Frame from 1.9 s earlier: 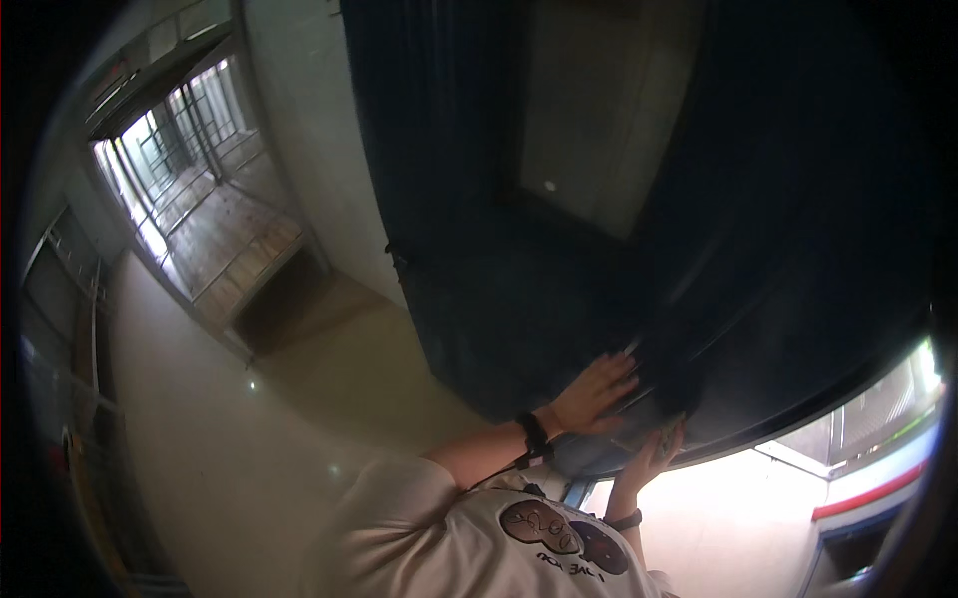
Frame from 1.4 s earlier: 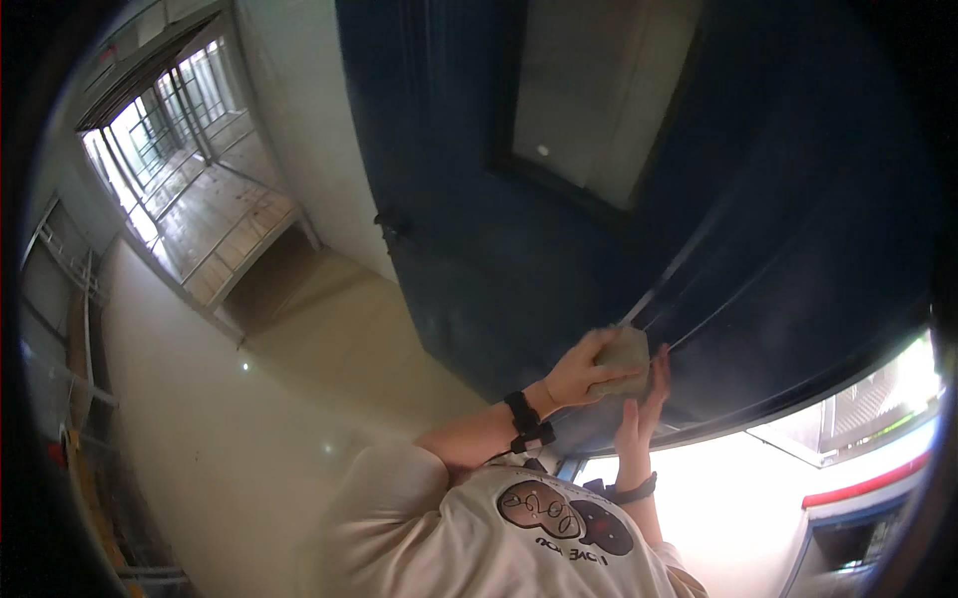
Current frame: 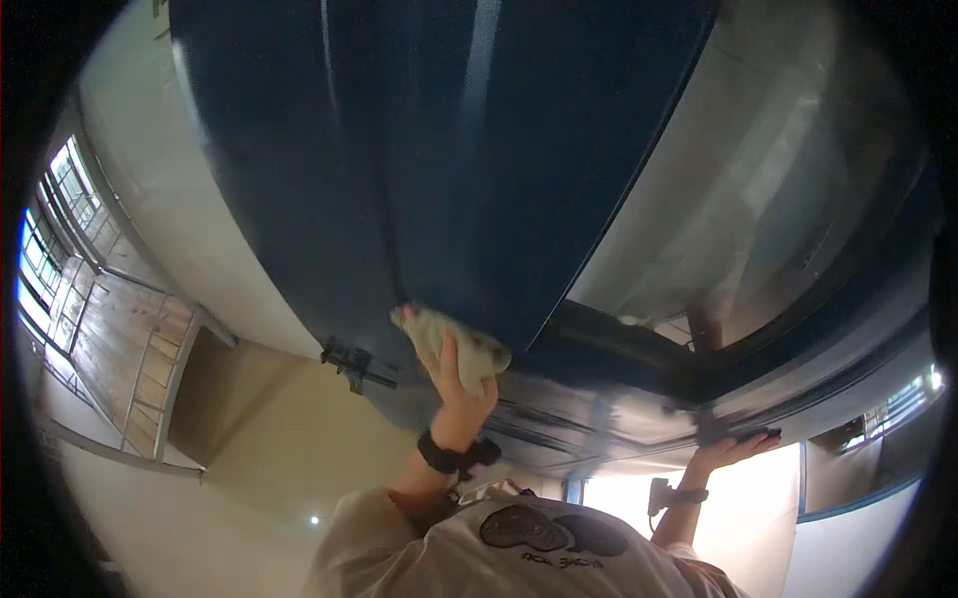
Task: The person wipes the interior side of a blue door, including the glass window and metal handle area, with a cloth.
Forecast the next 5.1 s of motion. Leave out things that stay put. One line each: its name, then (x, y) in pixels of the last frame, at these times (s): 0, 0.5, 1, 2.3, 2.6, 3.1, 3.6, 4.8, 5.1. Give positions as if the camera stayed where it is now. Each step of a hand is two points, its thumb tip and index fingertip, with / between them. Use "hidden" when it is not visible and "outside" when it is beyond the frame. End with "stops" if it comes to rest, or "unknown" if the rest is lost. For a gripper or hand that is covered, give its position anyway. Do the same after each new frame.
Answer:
gray-green cloth: (457, 345) (433, 362) (441, 230) outside (352, 216) hidden outside hidden hidden
left hand: (489, 359)/(460, 337) (454, 367)/(430, 354) (470, 269)/(420, 200) outside (387, 216)/(327, 166) unknown

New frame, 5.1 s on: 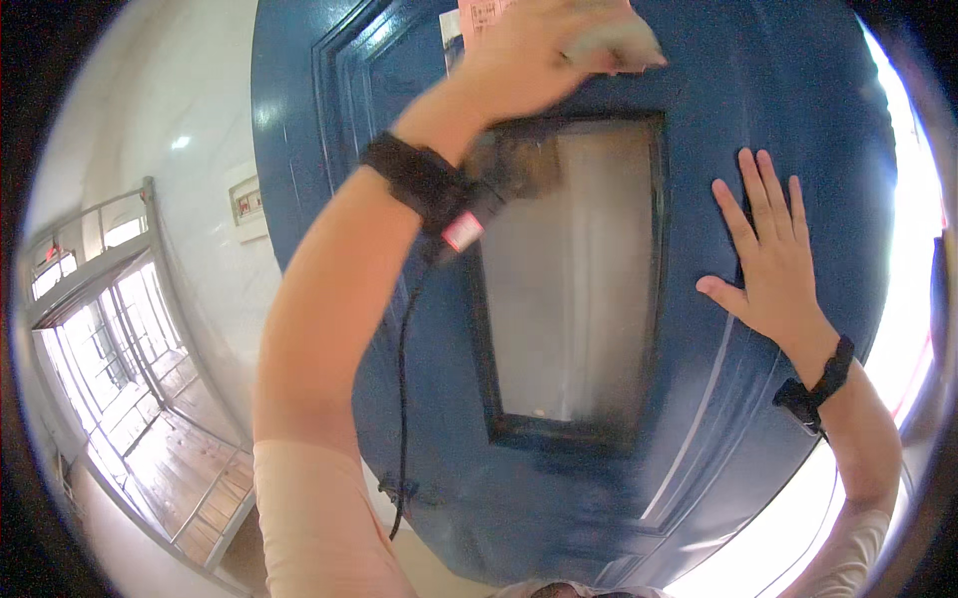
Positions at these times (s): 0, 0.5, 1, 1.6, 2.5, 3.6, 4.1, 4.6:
gray-green cloth: (611, 45) (470, 28) (406, 129) (691, 108) (498, 317) (565, 415) (583, 439) (527, 440)
left hand: (615, 57)/(642, 24) (468, 49)/(479, 11) (417, 147)/(404, 105) (691, 147)/(713, 80) (500, 338)/(519, 299) (579, 433)/(592, 415) (590, 447)/(595, 427) (525, 483)/(502, 440)
right hand: (704, 279)/(719, 182) (709, 276)/(724, 186) (708, 270)/(727, 185) (690, 272)/(709, 193) (706, 311)/(704, 298) (748, 316)/(742, 295) (663, 387)/(667, 359) (504, 474)/(532, 407)

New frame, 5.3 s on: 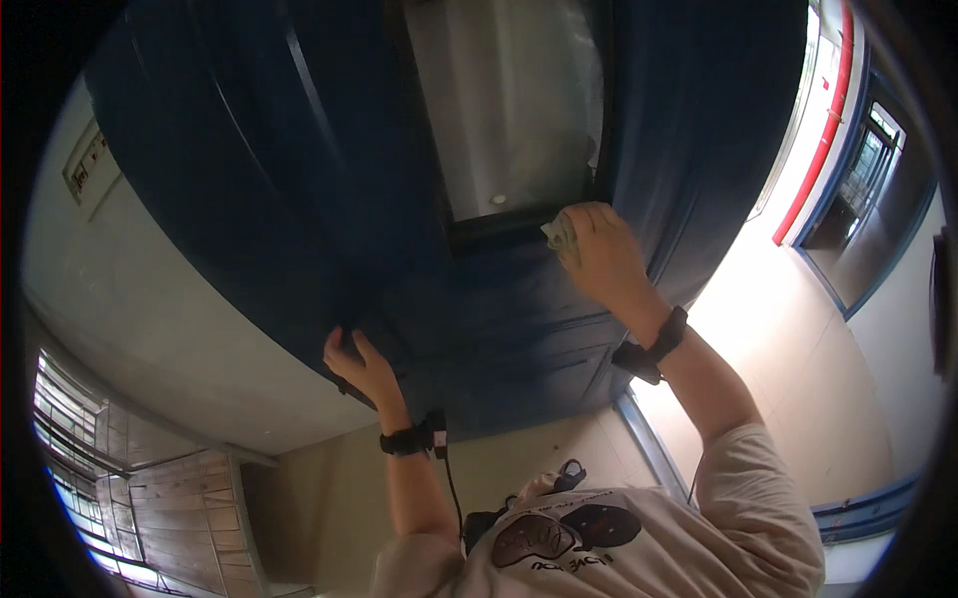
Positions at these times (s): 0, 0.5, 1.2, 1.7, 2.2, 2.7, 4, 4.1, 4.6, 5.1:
gray-green cloth: (567, 236) (452, 264) (502, 266) (517, 45) (563, 175) (465, 277) (340, 261) (401, 313) (291, 98) (258, 110)
blue door with glass window: (524, 292) (529, 275) (530, 298) (531, 294) (529, 286) (536, 293) (555, 299) (552, 300) (555, 289) (554, 281)
left hand: (354, 334)/(337, 330) (381, 376)/(378, 376) (383, 393)/(380, 391) (386, 394)/(382, 393) (386, 384)/(382, 384) (401, 391)/(396, 389) (414, 385)/(406, 382) stops
right hand: (563, 248)/(565, 215) (451, 279)/(455, 244) (499, 278)/(495, 236) (512, 55)/(508, 18) (566, 184)/(547, 170) (468, 281)/(445, 268) (355, 279)/(322, 262) (425, 337)/(394, 332) (285, 98)/(256, 75) (277, 108)/(238, 114)

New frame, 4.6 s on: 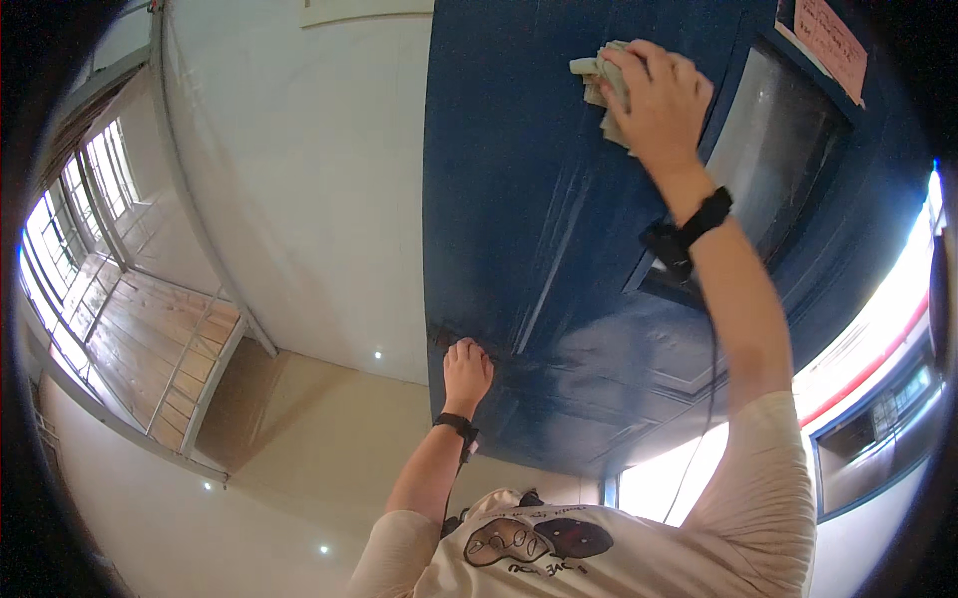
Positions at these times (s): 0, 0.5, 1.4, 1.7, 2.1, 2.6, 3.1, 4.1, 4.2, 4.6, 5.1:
gray-green cloth: (611, 90) (584, 77) (550, 209) (551, 210) (557, 186) (521, 207) (515, 159) (566, 256) (621, 217) (565, 77) (609, 138)
blue door with glass window: (651, 347) (655, 340) (661, 334) (657, 329) (656, 332) (656, 348) (655, 343) (662, 332) (664, 331) (672, 328) (679, 326)
left hand: (485, 358)/(482, 351) (484, 359)/(480, 353) (423, 175)/(381, 151) (437, 165)/(416, 156) (449, 164)/(446, 156) (466, 184)/(467, 155) (443, 181)/(471, 155) (437, 185)/(456, 165) unknown
right hand: (602, 85)/(602, 55) (594, 87)/(574, 67) (534, 228)/(532, 215) (538, 230)/(533, 216) (554, 204)/(540, 180) (513, 221)/(502, 186) (513, 168)/(526, 136) (558, 265)/(566, 241) (610, 223)/(628, 199) (563, 92)/(568, 58) (605, 142)/(609, 107)

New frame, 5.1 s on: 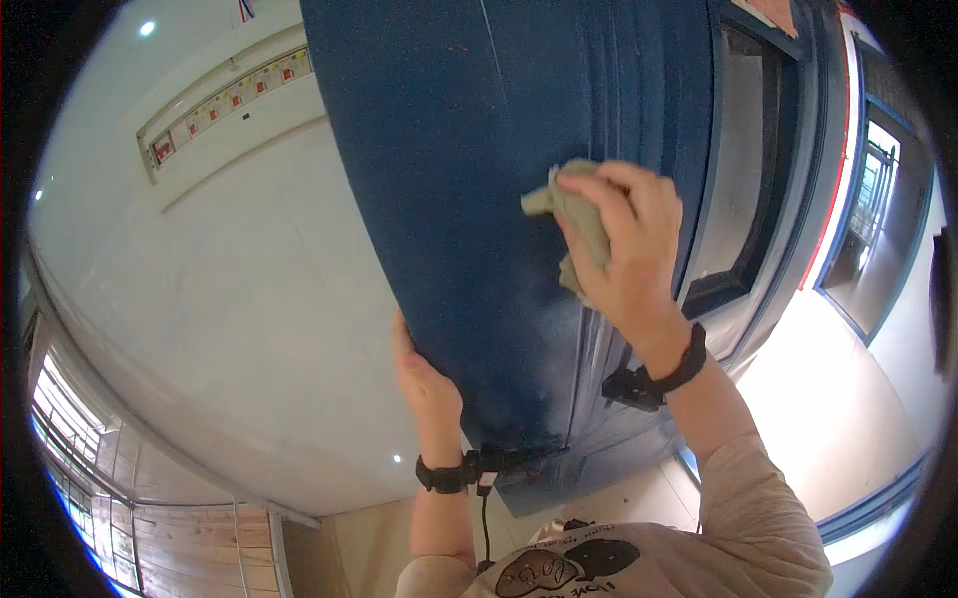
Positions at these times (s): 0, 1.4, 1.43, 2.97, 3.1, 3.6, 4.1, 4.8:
gray-green cloth: (576, 221) (535, 414) (542, 415) (591, 433) (591, 438) (589, 449) (589, 452) (593, 443)
blue door with glass window: (698, 336) (679, 365) (677, 366) (682, 358) (682, 361) stops
left hand: (403, 353)/(402, 307) (436, 392)/(405, 326) (436, 391)/(402, 327) (409, 426)/(405, 384) (415, 439)/(400, 393) (416, 443)/(407, 399) (408, 457)/(406, 405) (413, 421)/(413, 386)
right hand: (569, 223)/(564, 186) (513, 418)/(517, 404) (524, 422)/(527, 408) (577, 455)/(571, 447) (576, 467)/(574, 455) (573, 474)/(568, 460) stops

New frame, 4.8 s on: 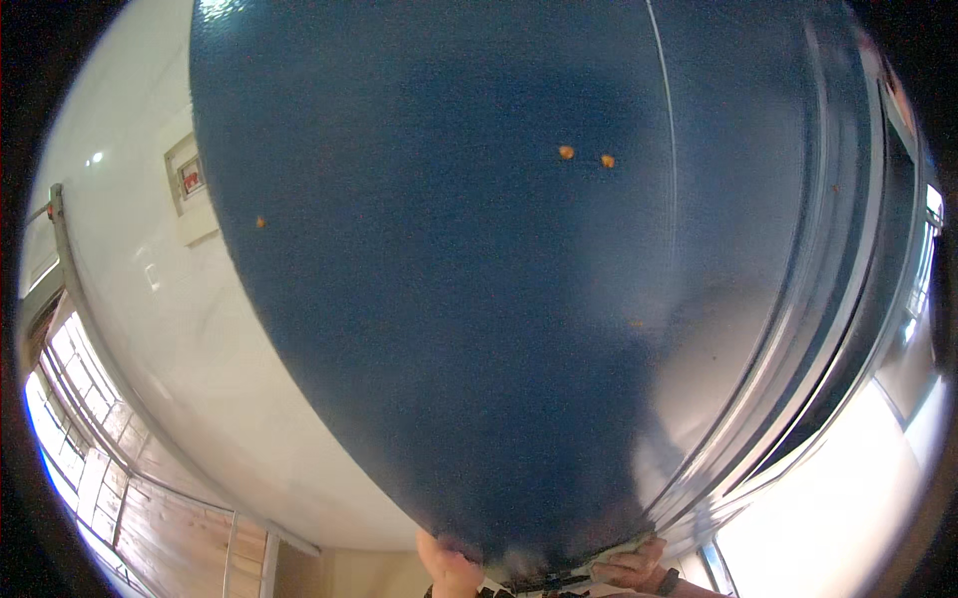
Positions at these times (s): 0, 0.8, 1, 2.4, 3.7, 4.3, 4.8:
blue door with glass window: (726, 498) (733, 498) (734, 507) (703, 504) (694, 516) (726, 498) (731, 497)
left hand: (434, 542)/(441, 498) (443, 546)/(447, 487) (451, 555)/(442, 488) (442, 551)/(430, 527) (447, 566)/(436, 548) (475, 568)/(454, 532) (488, 574)/(467, 529)
right hand: (597, 576)/(590, 571) (594, 575)/(599, 568) (594, 574)/(598, 569) (579, 562)/(578, 556) (570, 576)/(576, 570) (587, 563)/(592, 562) (592, 557)/(601, 557)

